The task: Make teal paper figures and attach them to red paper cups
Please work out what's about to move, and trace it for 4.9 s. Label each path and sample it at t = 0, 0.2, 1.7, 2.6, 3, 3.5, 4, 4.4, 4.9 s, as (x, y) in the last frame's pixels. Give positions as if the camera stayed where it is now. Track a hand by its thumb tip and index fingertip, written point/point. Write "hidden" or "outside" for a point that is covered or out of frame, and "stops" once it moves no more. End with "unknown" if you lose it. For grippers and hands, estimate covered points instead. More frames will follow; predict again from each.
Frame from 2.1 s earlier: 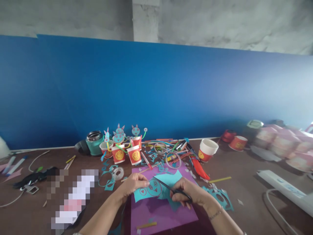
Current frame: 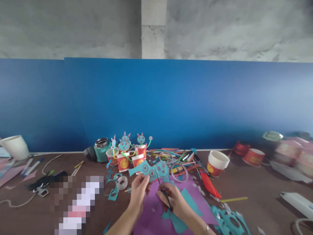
black-handled scissors: (163, 191) (163, 191) (175, 179) (164, 190) (164, 189) (165, 188) (163, 189) stops
round teal paper face: (161, 169) (161, 170) (164, 181) (154, 177) (154, 177) (154, 176) (153, 176) stops
teal paper strip with hearts: (145, 170) (145, 170) (142, 182) (135, 184) stops
left hand: (150, 174)/(146, 182) (150, 175)/(146, 182) (152, 178)/(158, 175) (156, 179)/(155, 182) (156, 179)/(156, 182) (156, 179)/(155, 183) (153, 177)/(152, 185) (154, 177)/(152, 186) (152, 175)/(153, 183)
right hand: (155, 192)/(159, 197) (155, 193)/(160, 197) (167, 180)/(171, 177) (158, 192)/(158, 191) (159, 190)/(159, 192) (159, 190)/(161, 194) (157, 190)/(160, 196) stops

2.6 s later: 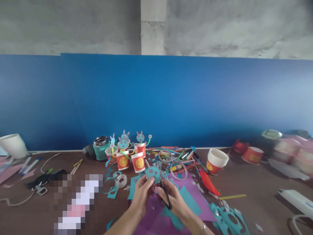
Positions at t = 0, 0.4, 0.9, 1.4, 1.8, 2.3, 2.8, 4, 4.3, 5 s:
right hand: (157, 190)/(157, 189) (158, 188)/(158, 190) (158, 188)/(161, 192) (156, 188)/(159, 193) (156, 188)/(159, 193) (155, 189)/(158, 194) stops

